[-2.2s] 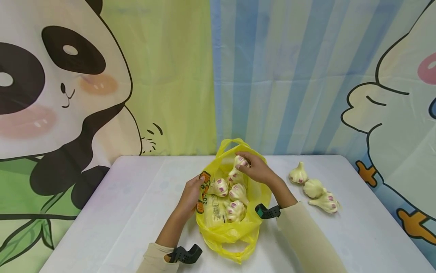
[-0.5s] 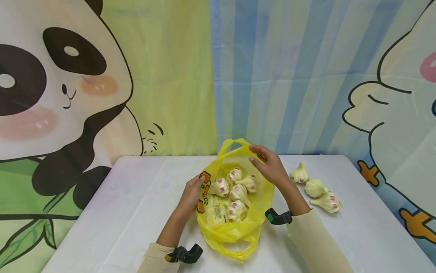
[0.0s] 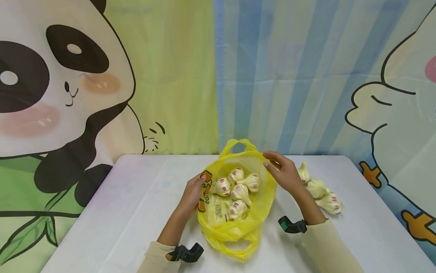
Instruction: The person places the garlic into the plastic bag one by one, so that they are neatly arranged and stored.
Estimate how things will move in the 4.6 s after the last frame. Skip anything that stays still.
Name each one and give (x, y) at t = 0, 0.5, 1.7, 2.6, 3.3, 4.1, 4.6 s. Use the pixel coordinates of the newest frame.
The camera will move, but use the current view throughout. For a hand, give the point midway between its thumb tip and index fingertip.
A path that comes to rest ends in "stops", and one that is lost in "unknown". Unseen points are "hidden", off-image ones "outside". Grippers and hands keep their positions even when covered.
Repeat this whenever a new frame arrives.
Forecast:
right hand: (263, 159) (275, 166) (317, 187) (334, 193) (329, 198) (331, 198) (332, 195)

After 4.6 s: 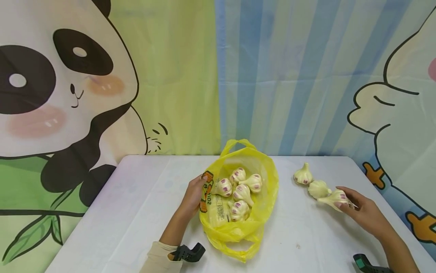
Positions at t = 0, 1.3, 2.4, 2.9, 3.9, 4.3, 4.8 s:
long-stemmed white garlic bulb: (337, 199) (334, 186) (317, 171) (310, 168) (285, 161) (274, 158) (263, 160)
right hand: (335, 196) (334, 183) (316, 168) (309, 165) (283, 157) (274, 155) (261, 158)

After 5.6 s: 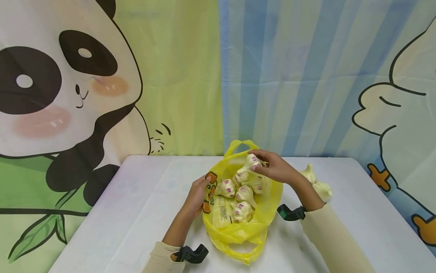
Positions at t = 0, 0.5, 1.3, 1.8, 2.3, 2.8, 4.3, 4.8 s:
long-stemmed white garlic bulb: (252, 163) (245, 167) (233, 168) (227, 173) stops
right hand: (248, 160) (240, 164) (233, 165) (235, 166) (237, 166) (243, 170) (273, 180) (298, 178)

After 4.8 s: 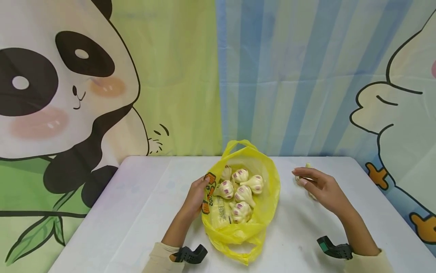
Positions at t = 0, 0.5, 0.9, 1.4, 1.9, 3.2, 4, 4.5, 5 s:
plump white garlic bulb: (319, 190) (319, 190) (319, 190) (319, 190) (319, 191) (323, 185) (311, 178) (304, 176) (293, 170)
right hand: (296, 178) (315, 177) (327, 176) (322, 182) (319, 187) (322, 182) (310, 176) (302, 173) (290, 168)

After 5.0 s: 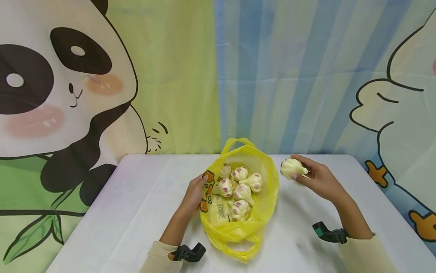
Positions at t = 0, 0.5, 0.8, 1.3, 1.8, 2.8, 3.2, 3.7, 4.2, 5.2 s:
plump white garlic bulb: (292, 168) (280, 165) (273, 163) (259, 164) (248, 164) (227, 177) (226, 183) (217, 210) stops
right hand: (290, 166) (277, 163) (271, 162) (257, 161) (245, 162) (223, 175) (221, 180) (225, 178) (227, 175) (253, 162)

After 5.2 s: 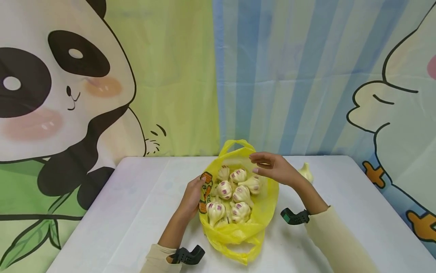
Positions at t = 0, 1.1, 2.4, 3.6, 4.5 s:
right hand: (252, 163) (287, 152) (306, 164) (303, 170) (304, 167)

